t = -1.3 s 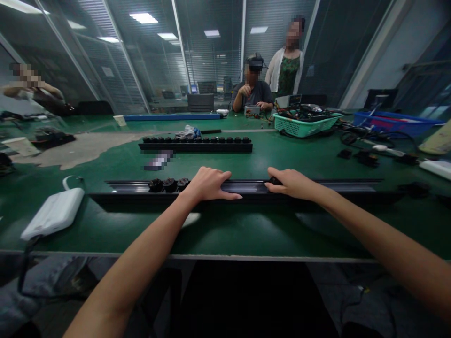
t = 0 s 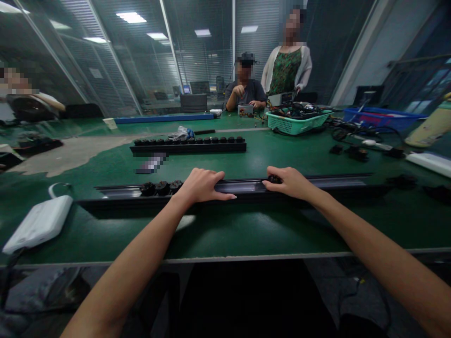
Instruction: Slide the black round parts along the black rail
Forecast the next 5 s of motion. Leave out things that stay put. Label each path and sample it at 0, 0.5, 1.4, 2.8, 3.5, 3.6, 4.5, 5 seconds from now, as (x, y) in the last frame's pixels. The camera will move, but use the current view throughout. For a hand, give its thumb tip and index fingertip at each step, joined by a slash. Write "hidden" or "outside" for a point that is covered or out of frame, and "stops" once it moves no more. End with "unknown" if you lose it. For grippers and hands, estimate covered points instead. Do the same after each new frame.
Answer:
black round plastic part: (273, 179) (276, 178) (276, 179) (282, 178) (285, 178) (285, 178) stops
right hand: (265, 184)/(271, 182) (267, 183)/(273, 182) (267, 183)/(273, 181) (273, 184)/(281, 181) (277, 184)/(283, 181) stops

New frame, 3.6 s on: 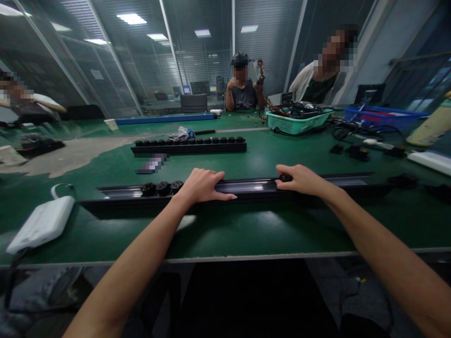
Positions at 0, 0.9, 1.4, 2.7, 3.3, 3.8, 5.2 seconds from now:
black round plastic part: (285, 177) (287, 177) (289, 178) (295, 177) (298, 177) stops
right hand: (277, 183)/(284, 180) (277, 183)/(284, 181) (279, 182)/(286, 181) (286, 182)/(294, 180) (288, 182)/(296, 180) (290, 182)/(296, 180) (291, 180)/(297, 178)

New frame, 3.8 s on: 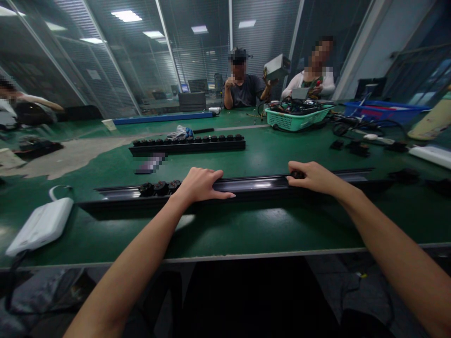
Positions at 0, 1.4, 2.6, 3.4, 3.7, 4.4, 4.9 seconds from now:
black round plastic part: (298, 175) (300, 174) (303, 174) (306, 174) (307, 174) (309, 173) (314, 173)
right hand: (288, 180)/(295, 178) (290, 178)/(296, 175) (291, 179)/(300, 177) (295, 178)/(302, 178) (296, 178)/(302, 178) (298, 178)/(304, 177) (302, 178)/(309, 177)

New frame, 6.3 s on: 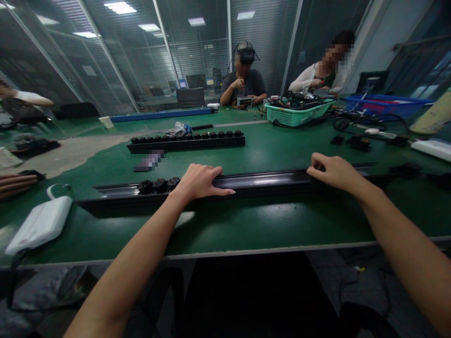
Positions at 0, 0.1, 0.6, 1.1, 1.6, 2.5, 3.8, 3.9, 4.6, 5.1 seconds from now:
black round plastic part: (319, 167) (320, 167) (321, 167) (326, 167) (329, 166) (330, 166) (335, 166) (335, 166) (338, 165) (341, 166)
right hand: (308, 170)/(315, 169) (307, 171)/(315, 169) (307, 170)/(315, 171) (312, 170)/(320, 171) (315, 170)/(323, 171) (316, 169)/(324, 170) (321, 169)/(329, 167) (322, 168)/(330, 167) (326, 166)/(334, 164) (326, 169)/(335, 168)

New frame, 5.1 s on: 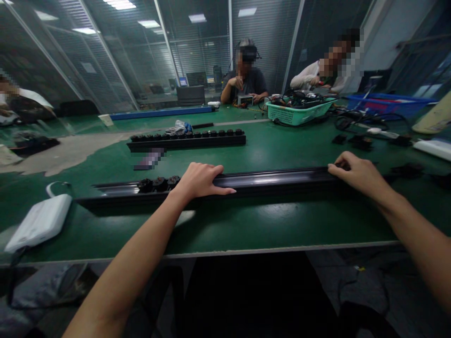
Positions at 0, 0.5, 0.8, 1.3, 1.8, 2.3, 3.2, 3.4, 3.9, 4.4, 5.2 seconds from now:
black round plastic part: (343, 165) (345, 166) (348, 165) (350, 165) (352, 165) (358, 165) (360, 165) (363, 164) (365, 165) (367, 165) (374, 165)
right hand: (327, 168)/(337, 167) (329, 169)/(336, 167) (332, 169)/(341, 165) (335, 168)/(344, 166) (336, 167)/(345, 166) (342, 165)/(351, 165) (343, 167)/(355, 166) (345, 166)/(357, 166) (348, 165)/(360, 166) (349, 165)/(361, 166) (357, 164)/(371, 165)

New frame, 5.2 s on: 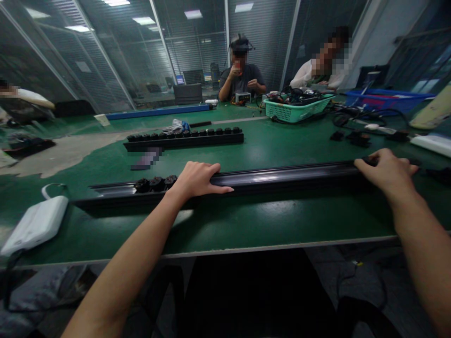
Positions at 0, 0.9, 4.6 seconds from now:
black round plastic part: (371, 161) (382, 163) hidden
left hand: (231, 191)/(215, 177) (232, 191)/(214, 176) (177, 165)/(160, 175)

